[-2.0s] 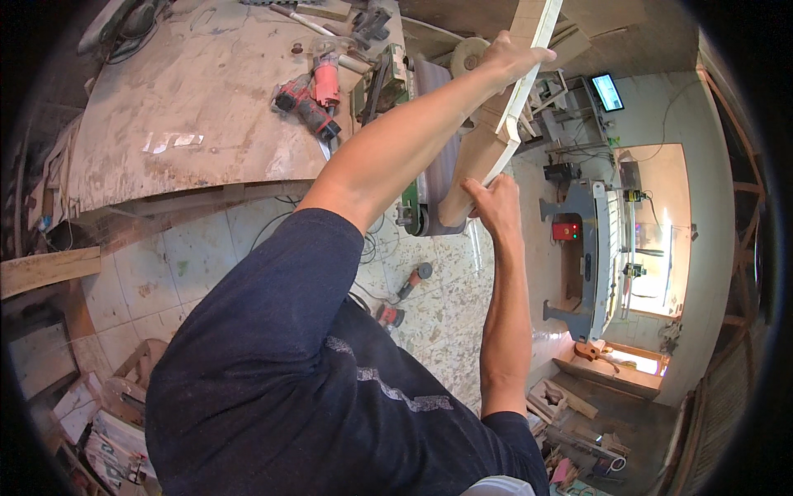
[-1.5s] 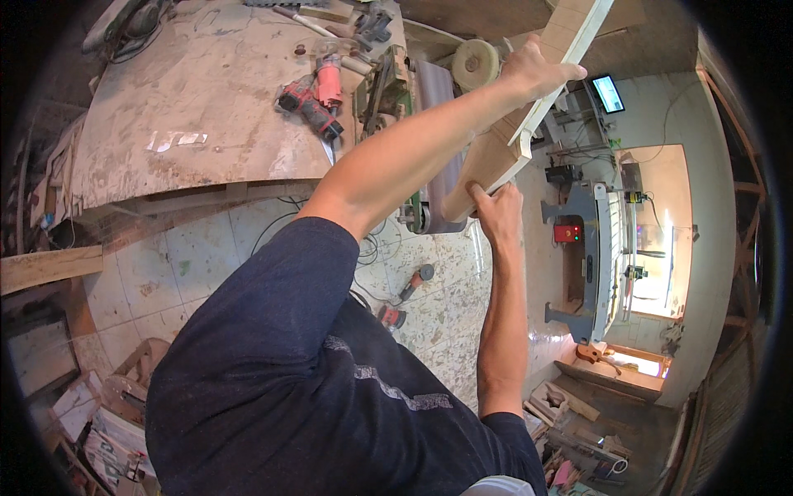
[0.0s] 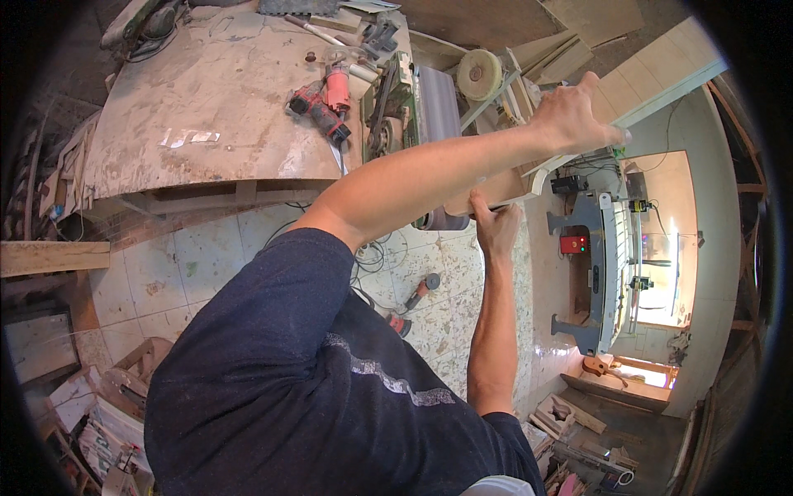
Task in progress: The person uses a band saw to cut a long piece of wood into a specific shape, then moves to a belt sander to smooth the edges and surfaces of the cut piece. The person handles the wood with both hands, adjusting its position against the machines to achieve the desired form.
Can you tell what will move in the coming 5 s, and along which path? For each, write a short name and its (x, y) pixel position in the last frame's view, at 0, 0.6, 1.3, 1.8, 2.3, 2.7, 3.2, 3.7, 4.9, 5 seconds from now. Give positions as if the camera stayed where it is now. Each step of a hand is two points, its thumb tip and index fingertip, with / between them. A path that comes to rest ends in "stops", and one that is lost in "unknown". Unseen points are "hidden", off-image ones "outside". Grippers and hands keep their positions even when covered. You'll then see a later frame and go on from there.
wooden guitar neck: (565, 140) (585, 154) (570, 141) (558, 122) (546, 114) (534, 106) (517, 101) (503, 97) (562, 136) (560, 131)
left hand: (625, 146)/(586, 89) (631, 186)/(606, 125) (626, 156)/(588, 96) (613, 120)/(574, 70) (602, 107)/(557, 59) (588, 90)/(543, 58) (566, 71)/(522, 51) (539, 64)/(496, 55) (612, 117)/(598, 92) (612, 113)/(607, 90)
right hand: (475, 193)/(483, 190) (473, 200)/(481, 194) (475, 194)/(481, 192) (475, 192)/(481, 195) (474, 188)/(480, 201) (474, 185)/(480, 197) (475, 183)/(481, 195) (474, 184)/(478, 193) (480, 212)/(481, 213) (475, 208)/(477, 209)

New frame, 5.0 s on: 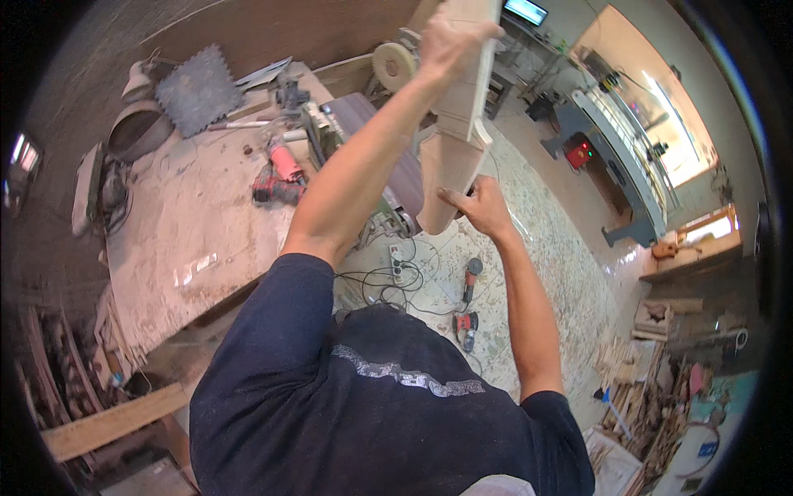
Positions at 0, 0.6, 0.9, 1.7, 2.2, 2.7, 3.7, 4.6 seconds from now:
wooden guitar neck: (463, 79) (493, 90) (499, 95) (489, 90) (478, 86) (454, 86) (419, 82) (399, 82)
left hand: (491, 29)/(474, 12) (534, 71)/(500, 21) (545, 90)/(516, 32) (529, 71)/(488, 24) (519, 59)/(476, 14) (495, 45)/(461, 18) (419, 24)/(413, 14) (390, 30)/(382, 32)
right hand: (442, 195)/(449, 192) (439, 183)/(449, 180) (439, 185)/(447, 176) (437, 188)/(447, 180) (439, 188)/(450, 184) (436, 196)/(453, 201) (424, 186)/(444, 189) (430, 177)/(447, 180)

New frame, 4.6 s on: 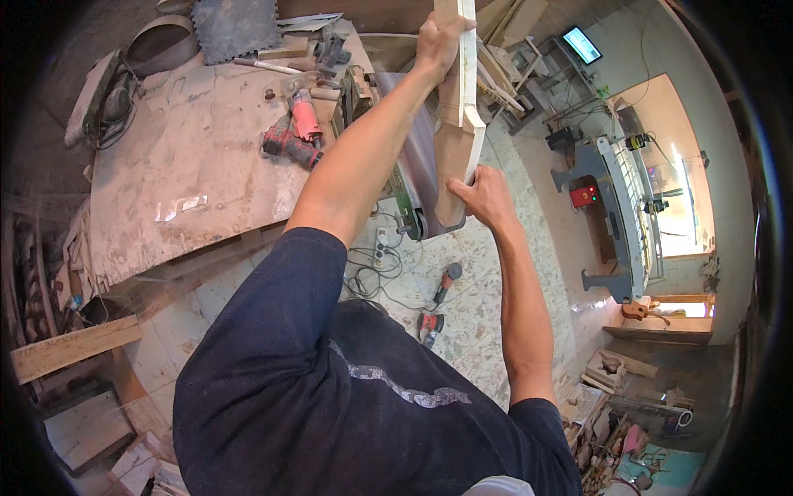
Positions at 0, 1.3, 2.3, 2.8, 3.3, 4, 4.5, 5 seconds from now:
wooden guitar neck: (457, 78) (526, 100) (525, 89) (545, 103) (590, 163) (576, 146) (555, 129) (527, 113)
left hand: (470, 23)/(456, 20) (571, 48)/(551, 40) (542, 40)/(508, 32) (598, 58)/(576, 35) (623, 207)/(627, 129) (614, 185)/(607, 95) (608, 145)/(588, 72) (594, 103)/(570, 45)
right hand: (454, 182)/(468, 189) (481, 206)/(484, 213) (524, 218)/(505, 219) (475, 203)/(478, 209) (463, 203)/(468, 201) (459, 204)/(466, 199) (458, 199)/(465, 201) (458, 195)/(470, 202)

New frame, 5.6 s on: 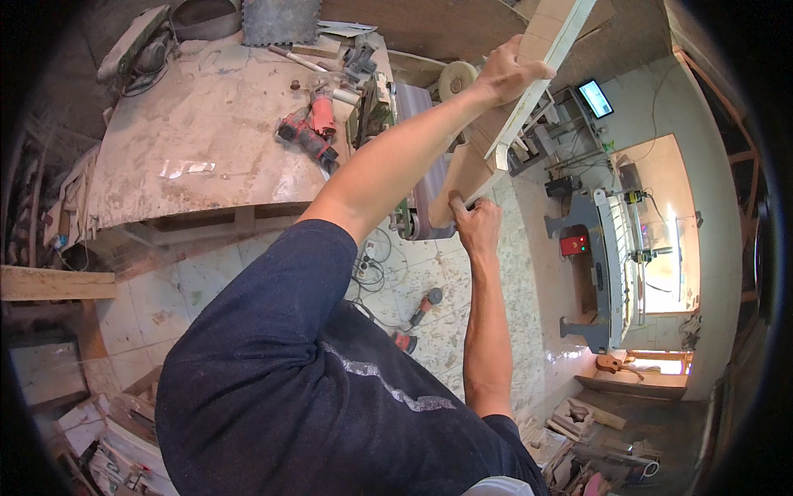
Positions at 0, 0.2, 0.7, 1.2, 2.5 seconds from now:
wooden guitar neck: (506, 109) (498, 106) (484, 98) (475, 104) (553, 178)
left hand: (550, 75)/(534, 50) (540, 67)/(524, 46) (511, 54)/(498, 46) (488, 63)/(473, 61) (591, 159)/(558, 126)
right hand: (452, 196)/(465, 210) (453, 195)/(466, 208) (452, 192)/(464, 205) (459, 199)/(465, 209) (615, 268)/(595, 265)

